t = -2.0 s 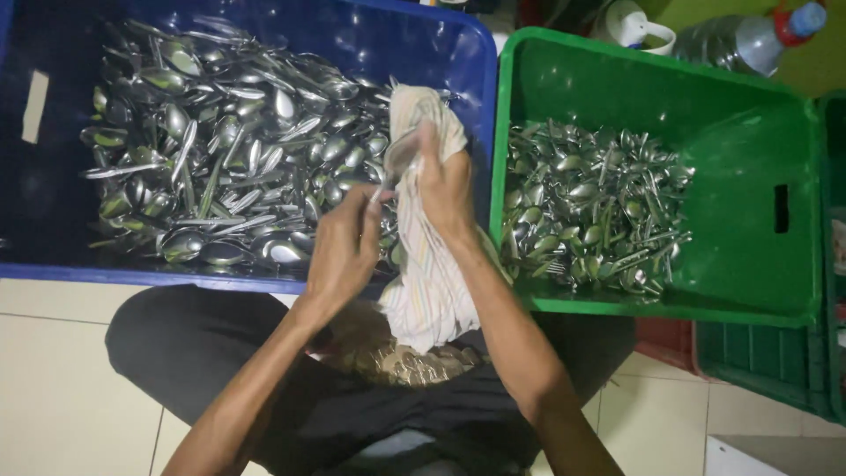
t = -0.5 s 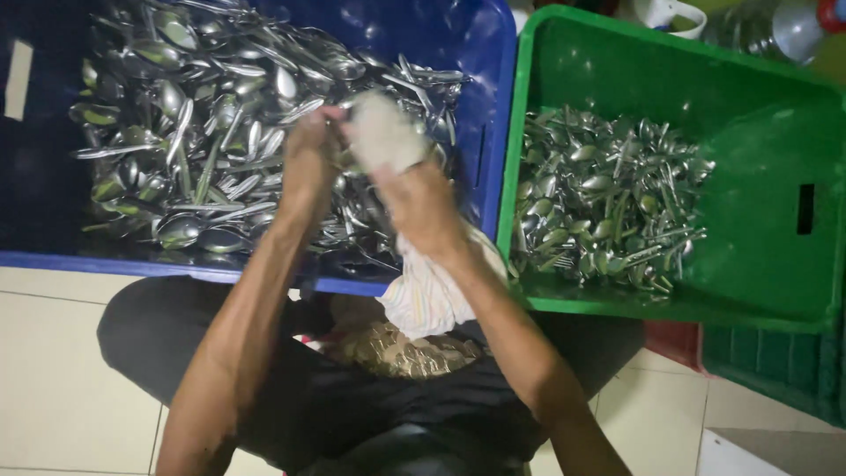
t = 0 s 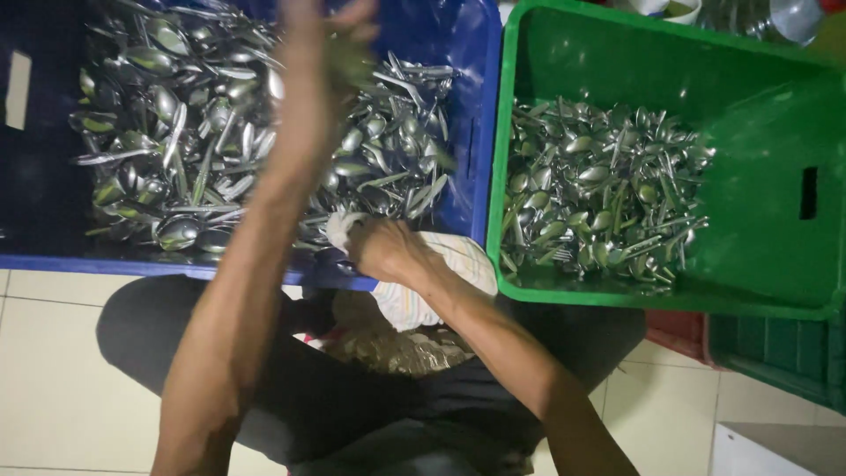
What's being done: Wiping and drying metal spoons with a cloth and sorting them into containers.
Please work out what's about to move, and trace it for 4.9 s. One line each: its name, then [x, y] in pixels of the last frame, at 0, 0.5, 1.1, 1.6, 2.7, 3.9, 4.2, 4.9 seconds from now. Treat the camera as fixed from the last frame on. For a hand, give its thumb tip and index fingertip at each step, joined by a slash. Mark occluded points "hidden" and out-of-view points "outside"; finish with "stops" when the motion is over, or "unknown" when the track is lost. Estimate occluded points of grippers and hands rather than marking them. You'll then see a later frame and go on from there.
white striped cloth: [426, 275] [415, 275] [423, 246] [419, 250] [423, 261] [409, 239] [410, 226] [411, 231]
metal tablespoon: hidden hidden [328, 128] [351, 159] [365, 177] [333, 125] [335, 108] [323, 73]
left hand: [287, 21]/[375, 17] [272, 178]/[268, 175] [314, 157]/[333, 172] [342, 173]/[359, 195] [362, 188]/[360, 196] [322, 172]/[338, 181] [331, 167]/[345, 175] [312, 154]/[333, 172]
right hand: [361, 245]/[368, 254] [335, 233]/[351, 236] [388, 111]/[409, 97] [363, 136]/[382, 131] [364, 149]/[376, 140] [379, 146]/[396, 139] [418, 110]/[391, 110] [411, 121]/[393, 113]

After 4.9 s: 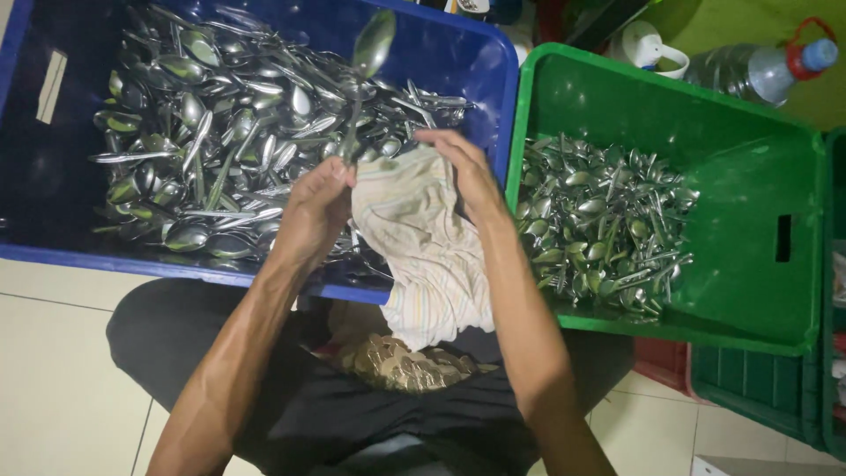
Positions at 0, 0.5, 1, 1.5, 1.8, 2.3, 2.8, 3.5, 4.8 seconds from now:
white striped cloth: [423, 245] [418, 245] [415, 248] [430, 258] [415, 262] [414, 287] [421, 287] [433, 270] [422, 284]
metal tablespoon: [361, 90] [375, 96] [398, 120] [467, 113] [369, 141] [328, 196] [318, 136] [391, 189] [350, 167]
left hand: [342, 163]/[359, 183] [355, 161]/[369, 176] [383, 195]/[382, 198] [443, 266]/[435, 216] [362, 137]/[339, 126] [285, 121]/[316, 154] [319, 141]/[350, 140] [375, 205]/[394, 209] [372, 151]/[387, 139]
right hand: [432, 141]/[414, 132] [413, 203]/[410, 185] [388, 149]/[391, 141] [455, 118]/[461, 131] [374, 160]/[366, 178] [348, 231]/[337, 232] [366, 207]/[361, 201] [418, 141]/[415, 126] [358, 202]/[361, 221]

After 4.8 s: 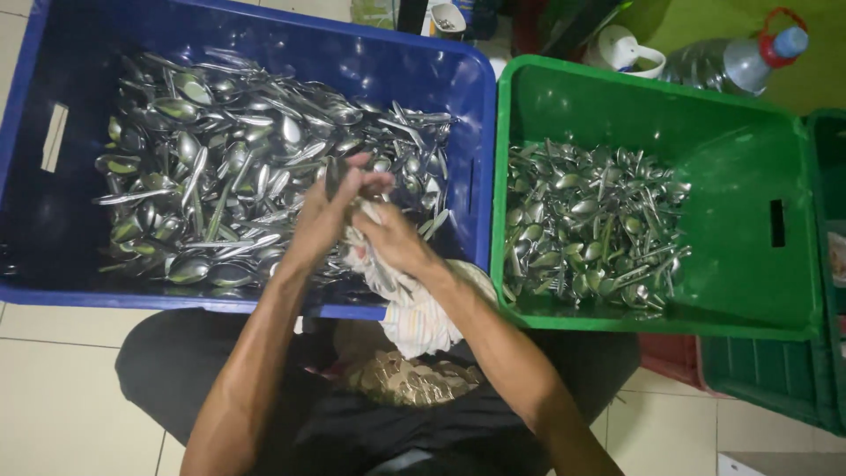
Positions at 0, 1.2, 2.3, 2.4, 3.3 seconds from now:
white striped cloth: [416, 294] [411, 288] [498, 290] [510, 271] [429, 268]
left hand: [357, 167]/[373, 156] [376, 153]/[379, 142] [466, 198]/[485, 203] [394, 141]/[407, 112] [314, 157]/[313, 132]
right hand: [349, 218]/[353, 236] [385, 198]/[364, 219] [569, 274]/[511, 183] [585, 231]/[549, 166] [427, 163]/[431, 164]

